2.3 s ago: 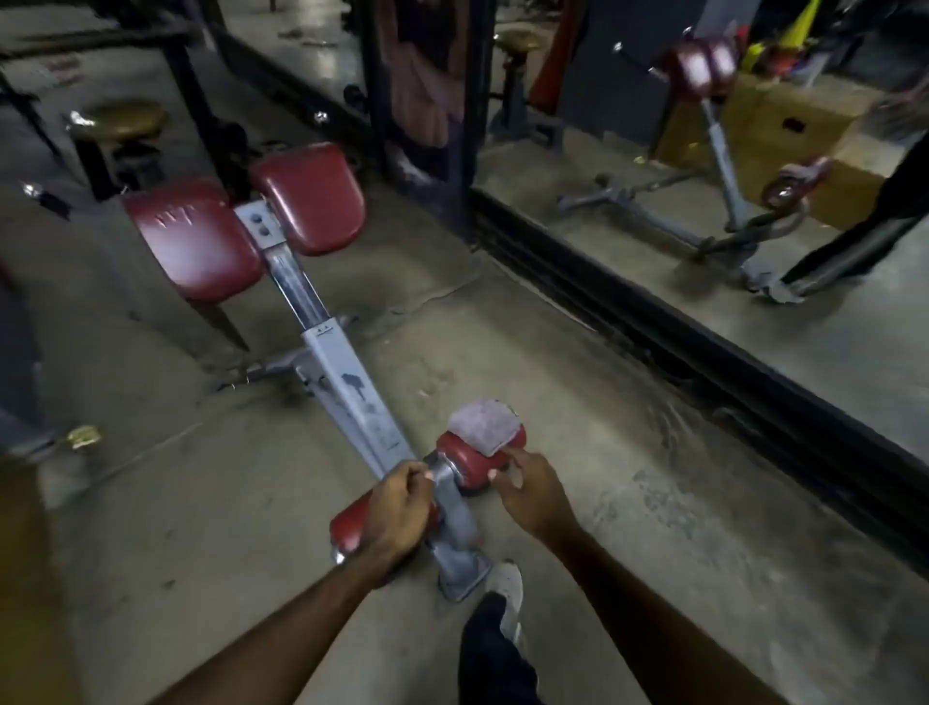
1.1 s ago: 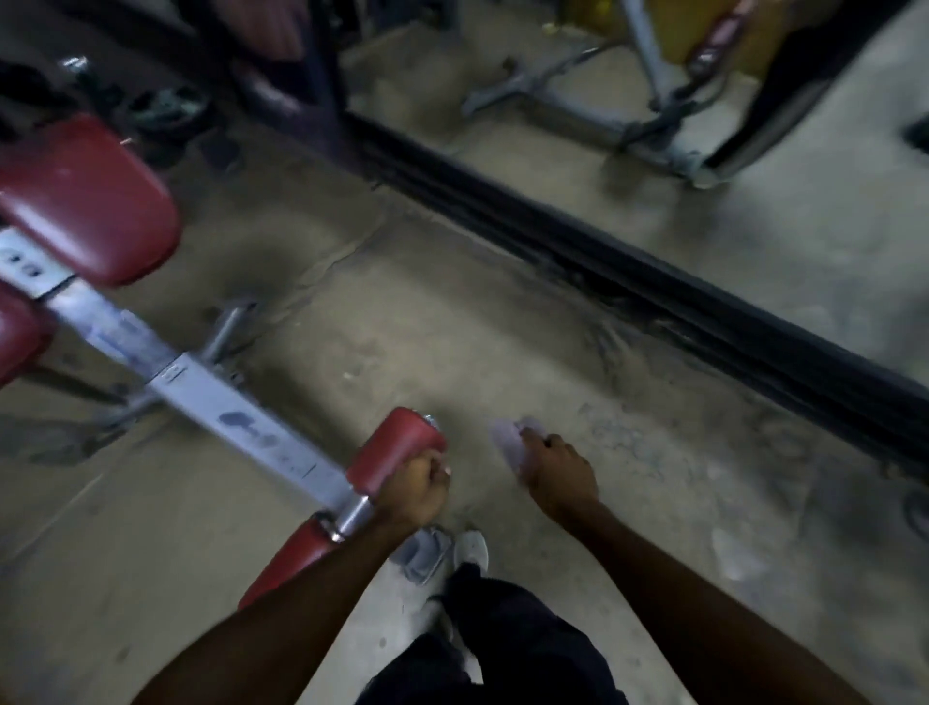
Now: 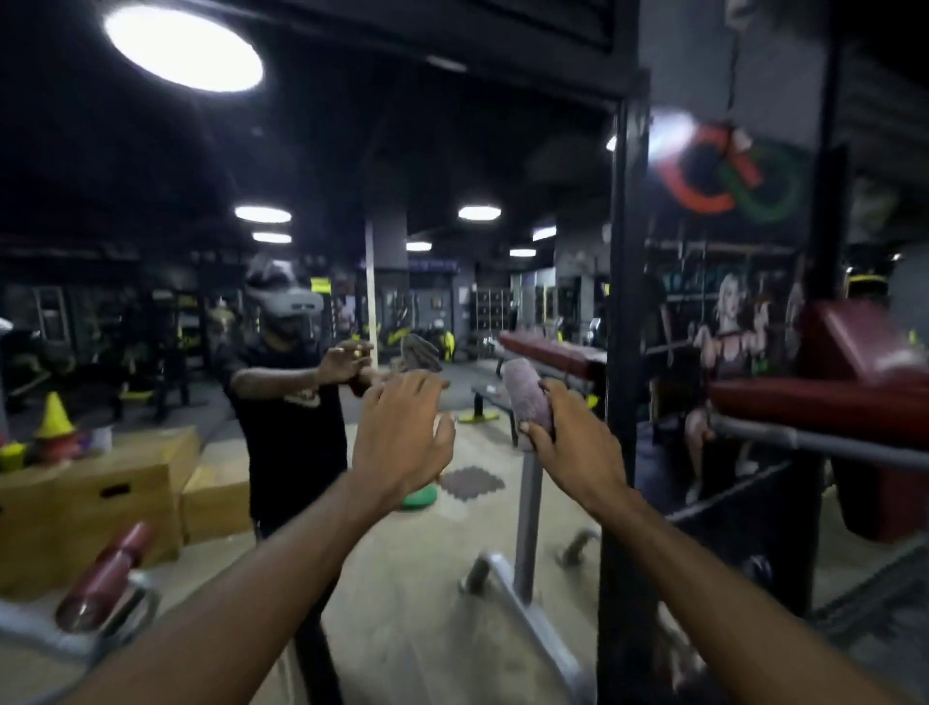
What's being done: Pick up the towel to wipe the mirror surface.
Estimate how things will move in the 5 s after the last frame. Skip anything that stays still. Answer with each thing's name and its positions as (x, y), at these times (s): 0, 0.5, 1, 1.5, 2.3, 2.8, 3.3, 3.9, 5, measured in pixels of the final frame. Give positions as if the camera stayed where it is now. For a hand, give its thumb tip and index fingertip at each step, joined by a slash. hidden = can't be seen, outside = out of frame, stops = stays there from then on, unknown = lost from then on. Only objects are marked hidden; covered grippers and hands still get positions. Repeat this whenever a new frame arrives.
small grey towel: (527, 394) (575, 183) (585, 141) (588, 105) (587, 140) (553, 88) (525, 187) (594, 146) (469, 70)
left hand: (450, 419)/(444, 390) (524, 208)/(520, 171) (541, 148)/(540, 115) (541, 162)/(538, 128) (525, 169)/(525, 135) (479, 139)/(475, 99) (481, 199)/(469, 160) (517, 184)/(515, 144) (404, 143)/(385, 89)
right hand: (525, 423)/(537, 390) (570, 196)/(585, 172) (587, 158)/(596, 134) (588, 132)/(589, 103) (576, 159)/(601, 132) (543, 111)/(564, 85) (523, 216)/(523, 187) (592, 163)/(604, 135) (462, 97)/(478, 65)

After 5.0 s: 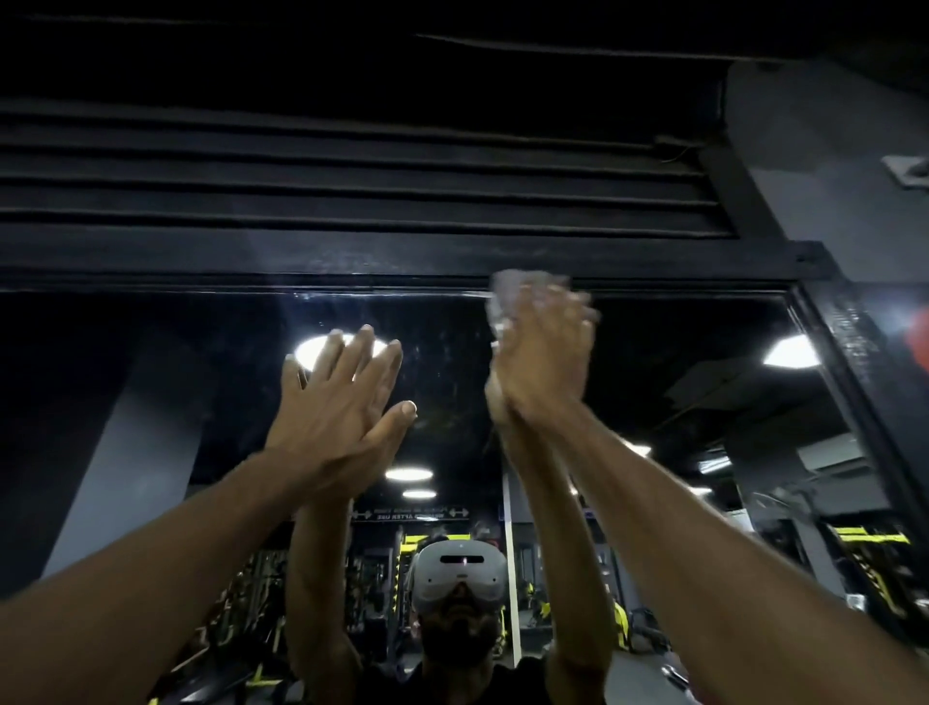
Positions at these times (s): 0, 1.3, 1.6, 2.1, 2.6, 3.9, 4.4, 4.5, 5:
small grey towel: (523, 297) (410, 415) (449, 295) (351, 376) (377, 489) (306, 310) (166, 463) (157, 475) (250, 326)
left hand: (410, 401)/(392, 336) (302, 404)/(304, 347) (276, 379)/(280, 327) (230, 428)/(243, 364) (190, 546)/(220, 458) (74, 432)/(103, 366) (53, 513)/(88, 438) (39, 514)/(74, 438) outside/(18, 325)
right hand: (512, 328)/(532, 287) (399, 466)/(405, 401) (441, 331)/(465, 310) (347, 418)/(365, 365) (385, 546)/(393, 472) (302, 345)/(335, 308) (144, 514)/(176, 450) (152, 521)/(176, 446) (240, 361)/(281, 321)

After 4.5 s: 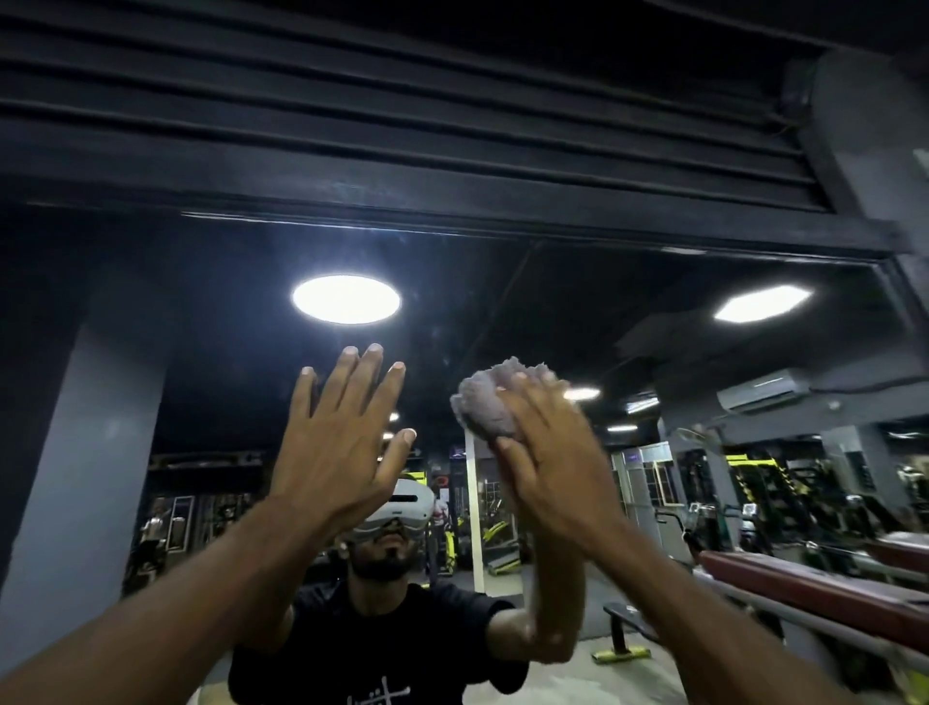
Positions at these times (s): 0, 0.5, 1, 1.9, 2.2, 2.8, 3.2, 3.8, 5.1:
small grey towel: (498, 397) (519, 269) (436, 220) (351, 430) (366, 344) (287, 268) (193, 265) (306, 363) outside
left hand: (403, 430)/(388, 367) (316, 306)/(308, 258) (279, 309)/(271, 251) (247, 455)/(244, 378) (208, 433)/(216, 357) (136, 286)/(133, 227) (89, 329)/(81, 262) (15, 469)/(43, 384) outside
right hand: (504, 433)/(509, 373) (518, 301)/(543, 266) (427, 255)/(455, 240) (332, 489)/(343, 432) (348, 379)/(389, 329) (303, 303)/(305, 260) (203, 293)/(206, 246) (287, 404)/(321, 349) outside/(3, 226)

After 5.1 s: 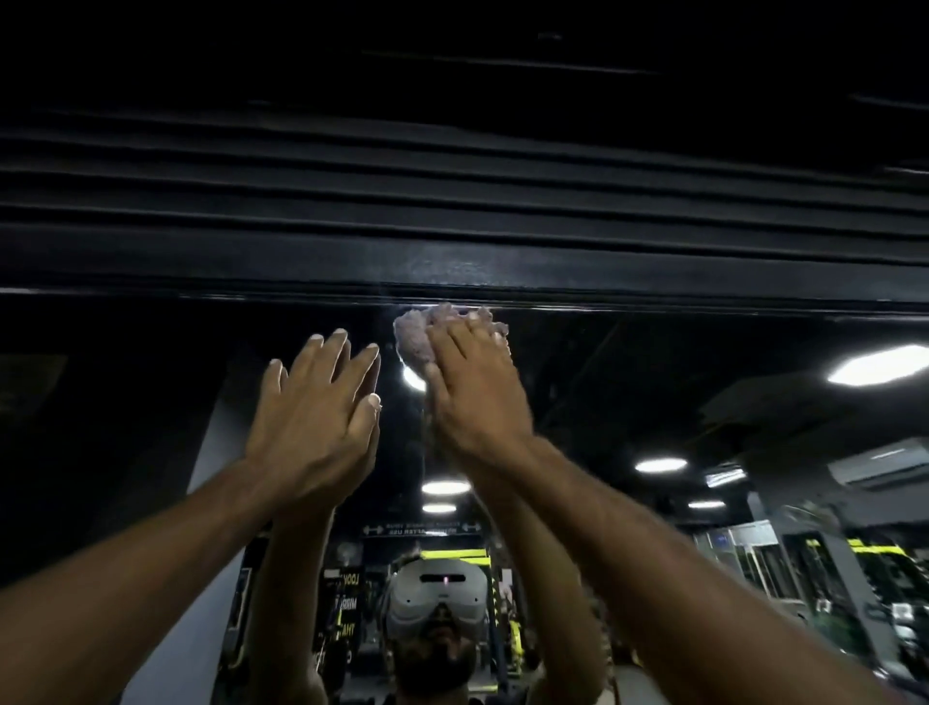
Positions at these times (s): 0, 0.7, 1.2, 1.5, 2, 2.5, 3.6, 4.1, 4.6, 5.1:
small grey towel: (436, 336) (543, 455) (404, 510) (370, 414) (336, 336) (329, 425) (193, 413) (175, 342) (150, 385) (265, 456)
left hand: (372, 395)/(367, 339) (354, 552)/(360, 475) (328, 546)/(330, 464) (265, 418)/(261, 359) (235, 395)/(235, 336) (168, 521)/(190, 440) (90, 437)/(101, 364) (66, 405)/(67, 335) (11, 450)/(36, 371) outside
right hand: (427, 368)/(431, 326) (531, 501)/(549, 450) (408, 554)/(417, 474) (358, 456)/(378, 393) (328, 365)/(339, 322) (343, 457)/(342, 400) (175, 455)/(198, 390) (168, 372)/(188, 329) (146, 413)/(177, 361) (246, 500)/(297, 448)

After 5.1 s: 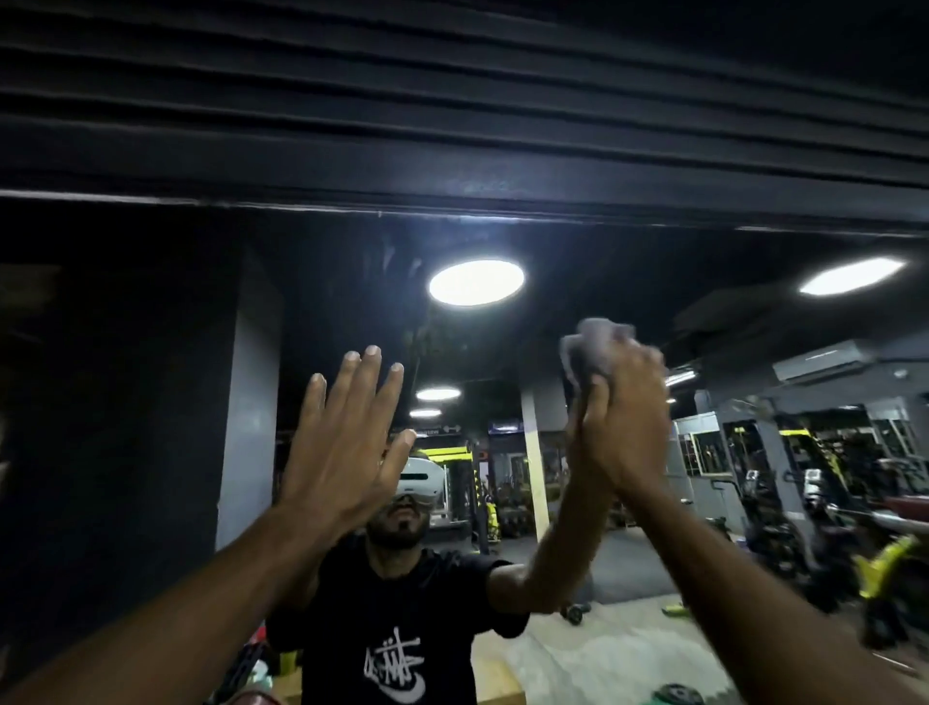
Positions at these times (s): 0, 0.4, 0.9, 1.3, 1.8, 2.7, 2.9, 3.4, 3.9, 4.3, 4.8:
small grey towel: (598, 346) (567, 350) (453, 250) (386, 221) (309, 278) (277, 387) (325, 341) (190, 292) (201, 231) (173, 224) (105, 326)
left hand: (406, 431)/(389, 363) (364, 418)/(352, 351) (297, 319)/(281, 264) (248, 308)/(239, 250) (227, 347)/(226, 280) (189, 425)/(186, 358) (143, 400)/(148, 331) (102, 343)/(100, 272) (100, 291)/(92, 230) (59, 292)/(68, 230) (40, 352)/(34, 283)
right hand: (601, 377)/(618, 340) (550, 383)/(587, 347) (441, 283)/(473, 247) (379, 260)/(398, 228) (308, 311)/(312, 256) (283, 419)/(297, 360) (320, 383)/(347, 327) (180, 336)/(194, 280) (196, 257)/(206, 215) (169, 273)/(156, 223) (94, 365)/(92, 314)

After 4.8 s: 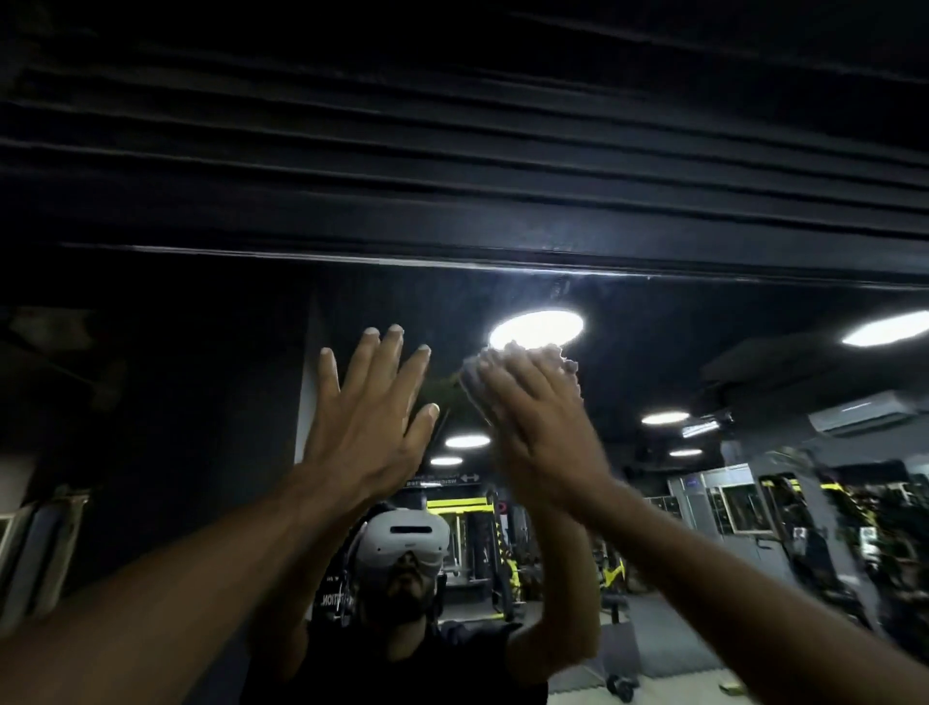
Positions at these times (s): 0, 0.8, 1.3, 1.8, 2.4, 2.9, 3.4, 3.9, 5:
small grey towel: (496, 375) (442, 468) (435, 349) (420, 296) (494, 333) (429, 436) (259, 399) (246, 370) (357, 268)
left hand: (434, 398)/(420, 336) (364, 505)/(350, 431) (330, 397)/(322, 324) (326, 374)/(312, 303) (258, 439)/(247, 358) (205, 531)/(211, 444) (135, 445)/(136, 373) (135, 383)/(128, 317) (98, 370)/(91, 303)
right hand: (493, 410)/(476, 363) (416, 520)/(406, 465) (439, 382)/(419, 343) (415, 313)/(410, 290) (485, 348)/(504, 319) (408, 482)/(441, 424) (239, 446)/(235, 383) (242, 403)/(244, 359) (333, 298)/(363, 271)

